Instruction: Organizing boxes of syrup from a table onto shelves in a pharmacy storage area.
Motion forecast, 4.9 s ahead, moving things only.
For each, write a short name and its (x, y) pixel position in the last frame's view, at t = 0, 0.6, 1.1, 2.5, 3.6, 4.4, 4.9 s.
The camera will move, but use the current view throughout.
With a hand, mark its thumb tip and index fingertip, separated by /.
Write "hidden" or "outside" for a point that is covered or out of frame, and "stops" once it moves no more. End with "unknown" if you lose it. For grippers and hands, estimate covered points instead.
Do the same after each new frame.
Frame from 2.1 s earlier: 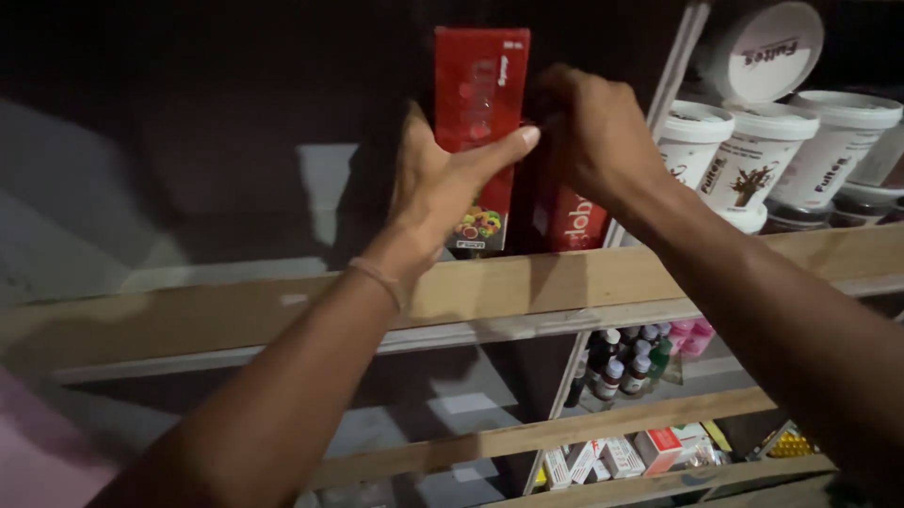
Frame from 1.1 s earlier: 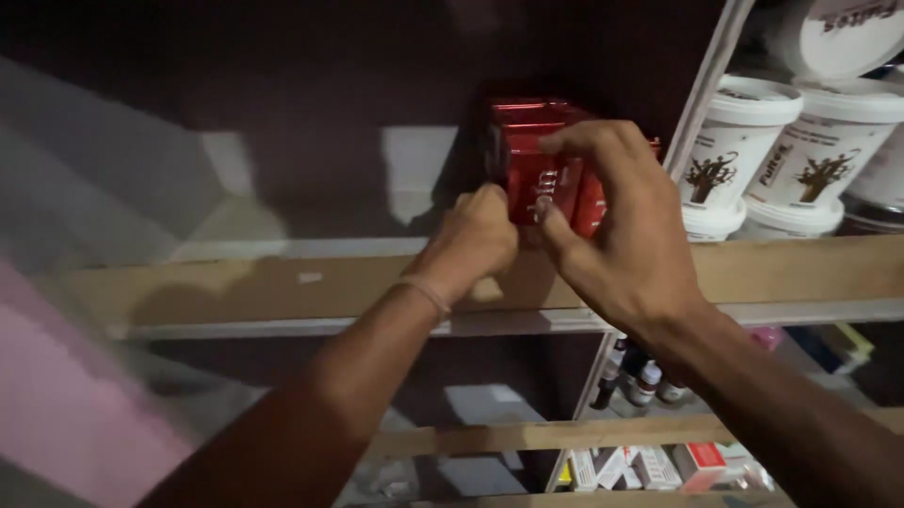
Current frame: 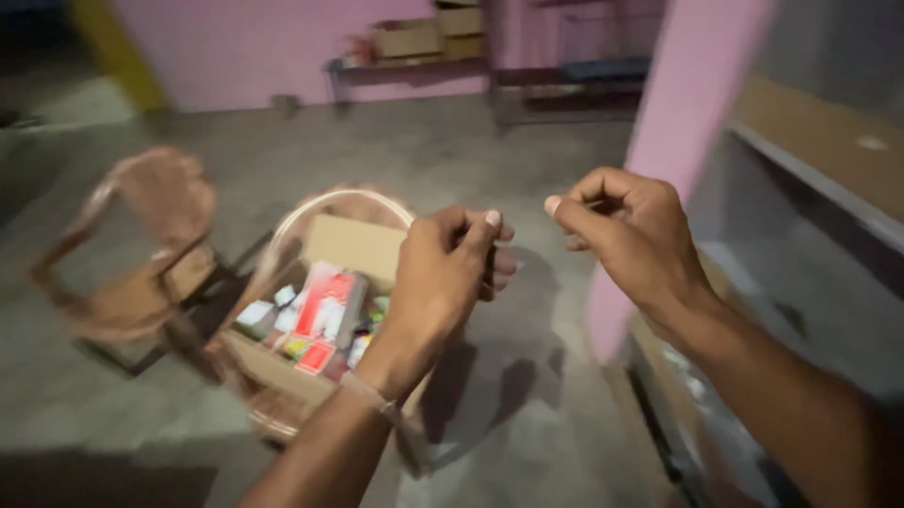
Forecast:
left hand: (490, 209)/(506, 241) outside unknown
right hand: (553, 203)/(559, 219) outside unknown

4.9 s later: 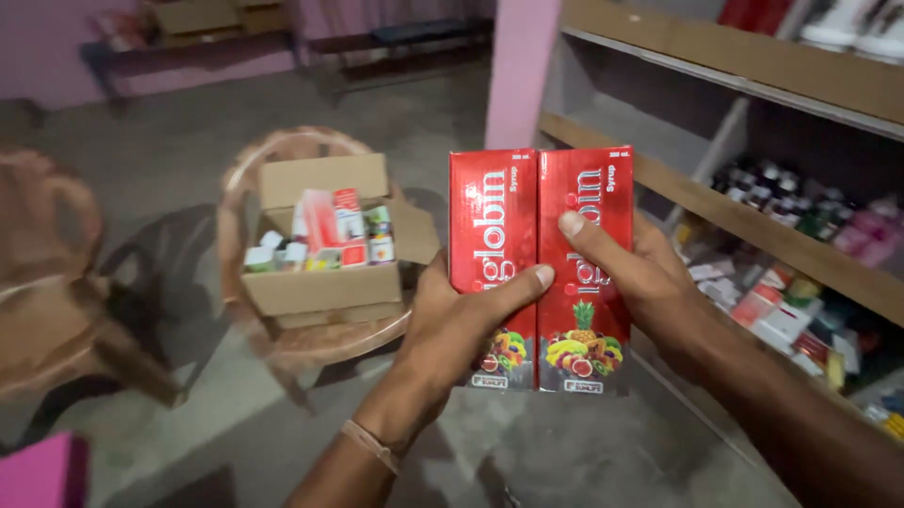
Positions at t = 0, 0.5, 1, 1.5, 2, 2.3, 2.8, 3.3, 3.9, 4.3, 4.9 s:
red Iglobin syrup box: (494, 268) (432, 18) outside outside outside outside outside outside outside outside hidden
red Iglobin syrup box: (585, 268) (552, 149) (580, 88) (610, 14) outside (661, 17) hidden hidden hidden hidden hidden
left hand: (540, 273)/(523, 246) (518, 138)/(530, 130) (552, 68)/(562, 66) (569, 32)/(567, 35) outside outside outside (628, 36)/(636, 20) (653, 65)/(658, 70) (645, 55)/(657, 51) (559, 4)/(565, 11)
right hand: (573, 216)/(550, 214) (556, 113)/(556, 130) (584, 57)/(601, 54) (601, 19)/outside outside outside outside outside outside outside outside/(594, 14)

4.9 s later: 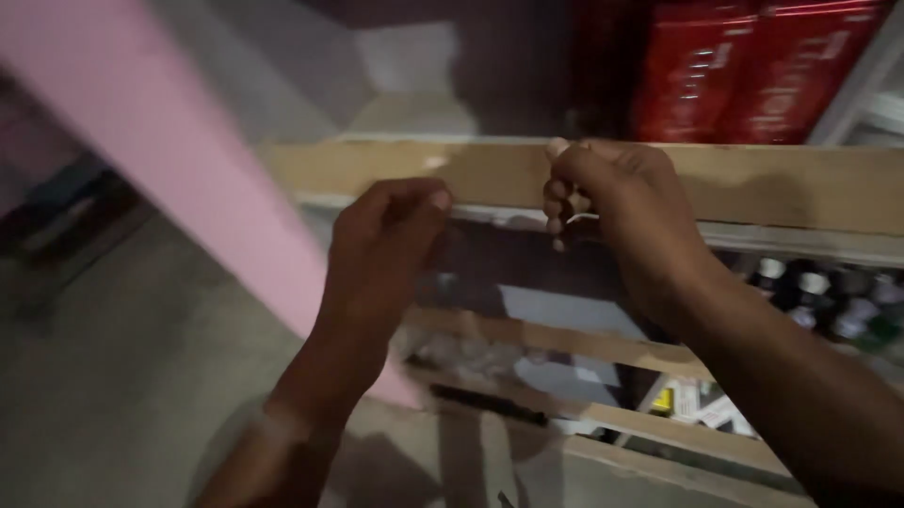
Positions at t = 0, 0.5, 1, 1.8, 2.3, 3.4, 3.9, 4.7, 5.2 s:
left hand: (439, 195)/(448, 191) (220, 425)/(302, 429) unknown
right hand: (552, 145)/(554, 194) (458, 273)/(471, 319) outside unknown

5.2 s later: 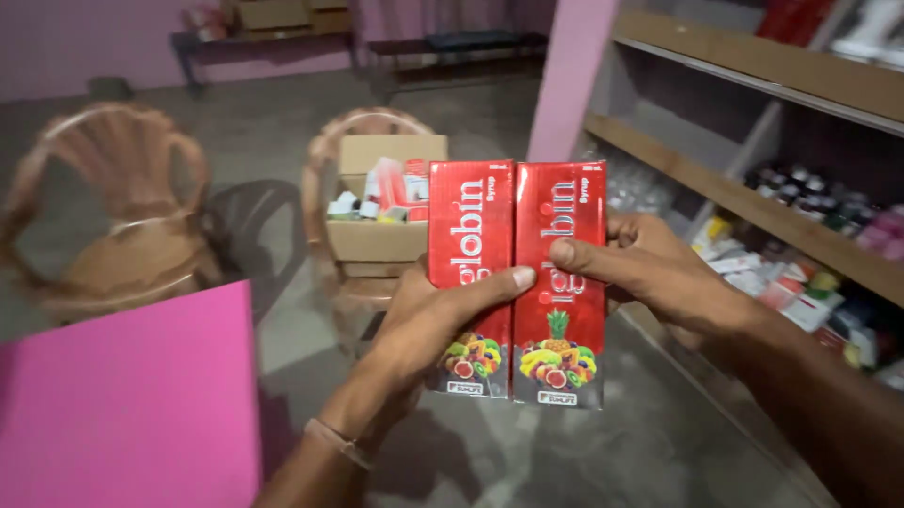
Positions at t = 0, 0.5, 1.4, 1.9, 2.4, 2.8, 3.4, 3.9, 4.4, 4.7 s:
red Iglobin syrup box: (470, 278) (552, 145) (591, 46) (608, 32) (613, 1) outside (683, 21) (675, 32) (676, 31) (697, 14)
red Iglobin syrup box: (559, 282) (605, 163) (624, 51) outside outside (665, 29) hidden hidden hidden hidden
left hand: (523, 276)/(520, 252) (584, 154)/(580, 152) (607, 43)/(614, 42) (624, 29)/(621, 31) outside outside (670, 10)/outside (654, 31)/(663, 29) (659, 31)/(664, 19) (640, 24)/outside
right hand: (562, 251)/(549, 249) (610, 151)/(600, 169) (637, 39)/(642, 45) outside outside (694, 19)/outside outside outside outside (672, 14)/outside

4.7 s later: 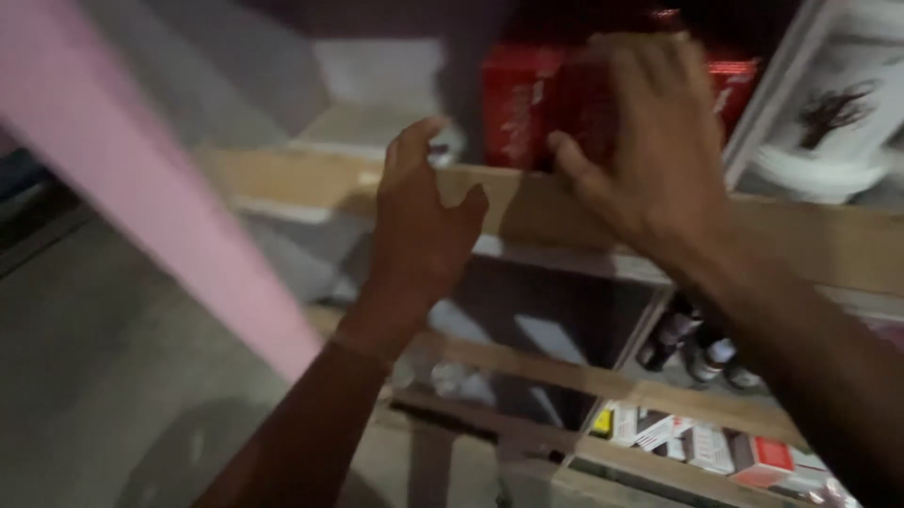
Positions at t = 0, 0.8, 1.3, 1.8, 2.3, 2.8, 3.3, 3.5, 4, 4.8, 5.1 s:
left hand: (478, 190)/(438, 119) outside/(327, 501) unknown
right hand: (560, 150)/(592, 57) (473, 399)/(451, 363) unknown

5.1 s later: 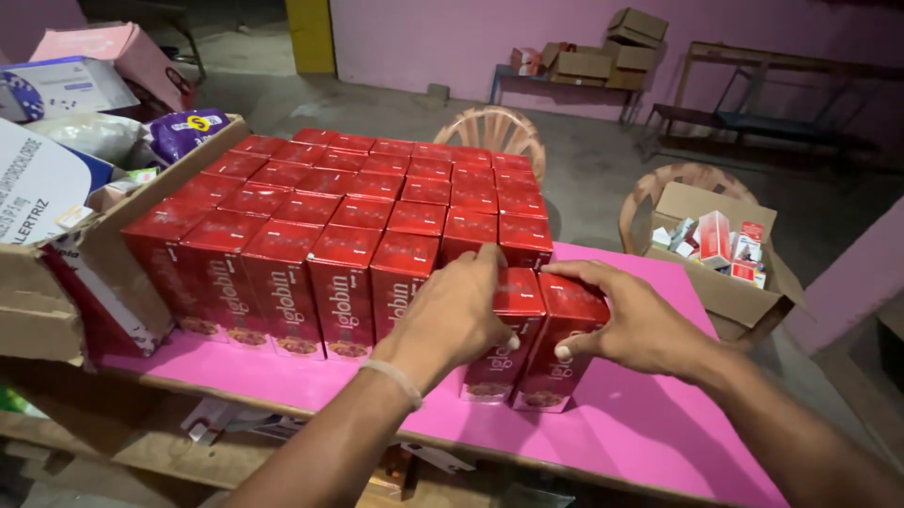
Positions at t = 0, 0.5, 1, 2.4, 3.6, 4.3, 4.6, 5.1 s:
red Iglobin syrup box: (501, 336) (539, 333) (824, 399) outside outside outside outside outside
red Iglobin syrup box: (559, 343) (608, 351) outside outside outside outside outside outside
left hand: (511, 344)/(493, 271) (582, 361)/(541, 279) outside/(897, 317) outside outside outside outside outside
right hand: (553, 357)/(542, 269) (601, 376)/(608, 288) outside outside outside outside outside outside

